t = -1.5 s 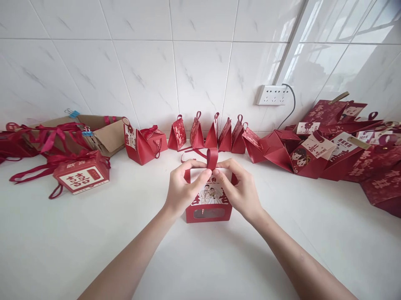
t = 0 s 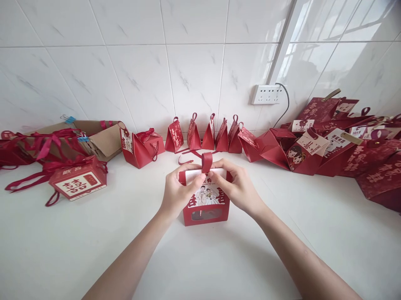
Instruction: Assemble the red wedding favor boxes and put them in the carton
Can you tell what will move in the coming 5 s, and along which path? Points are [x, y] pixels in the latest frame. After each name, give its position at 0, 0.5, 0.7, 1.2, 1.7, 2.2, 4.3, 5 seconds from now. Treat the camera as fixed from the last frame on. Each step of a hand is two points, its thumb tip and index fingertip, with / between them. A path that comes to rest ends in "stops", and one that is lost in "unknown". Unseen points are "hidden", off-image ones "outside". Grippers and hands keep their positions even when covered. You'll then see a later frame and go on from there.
left hand: [204, 173]/[202, 170] [203, 172]/[202, 175] [202, 172]/[203, 175] [202, 173]/[204, 175] [203, 173]/[205, 175] [203, 174]/[204, 177] [212, 178]/[209, 179] [205, 174]/[204, 179]
right hand: [209, 171]/[205, 172] [215, 174]/[213, 175] [214, 173]/[212, 174] [211, 172]/[212, 175] [211, 171]/[213, 178] [213, 171]/[216, 179] [209, 182]/[212, 177] [213, 172]/[206, 174]

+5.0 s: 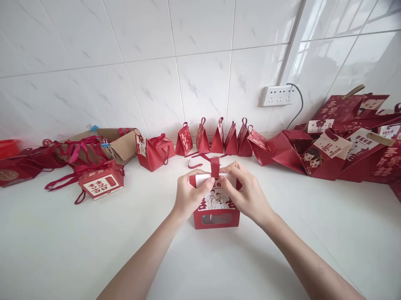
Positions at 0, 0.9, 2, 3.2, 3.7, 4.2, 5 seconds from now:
red favor box with window, white card and ribbon loop: [216, 202] [216, 202] [221, 183] [219, 184] [216, 183] [211, 181] [220, 165]
left hand: [214, 177]/[213, 181] [214, 178]/[209, 185] [184, 168]/[195, 189] [209, 181]/[206, 175] unknown
right hand: [221, 175]/[215, 177] [218, 177]/[217, 179] [232, 171]/[222, 180] [233, 172]/[229, 174] [233, 200]/[220, 182] [226, 183]/[216, 179] [235, 169]/[221, 166]

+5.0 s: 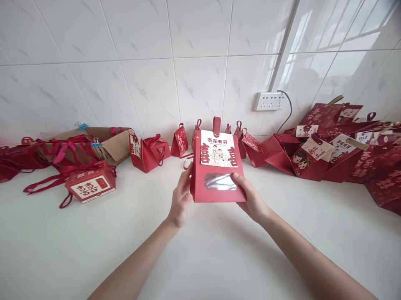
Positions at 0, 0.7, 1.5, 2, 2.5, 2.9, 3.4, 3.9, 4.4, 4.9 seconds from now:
red favor box with window, white card and ribbon loop: [217, 166] [221, 177] [228, 173] [217, 169] [220, 166] [221, 167] [221, 168] [220, 165] [216, 175] [214, 171]
left hand: [192, 191]/[194, 161] [193, 217]/[190, 170] [217, 209]/[217, 186] [192, 190]/[203, 177] [195, 187]/[208, 192] [197, 188]/[197, 200] [197, 190]/[201, 199] [200, 193]/[203, 197] [210, 184]/[210, 182] [205, 181]/[204, 177]
right hand: [232, 170]/[218, 167] [238, 182]/[225, 172] [229, 180]/[211, 189] [236, 169]/[215, 172] unknown

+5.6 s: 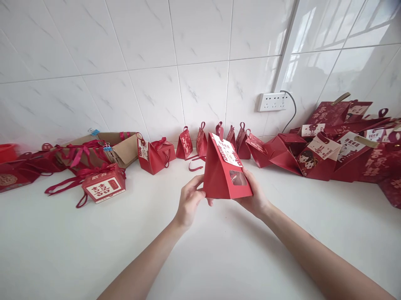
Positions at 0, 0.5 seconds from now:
left hand: [206, 193]/[213, 181] [213, 196]/[218, 203]

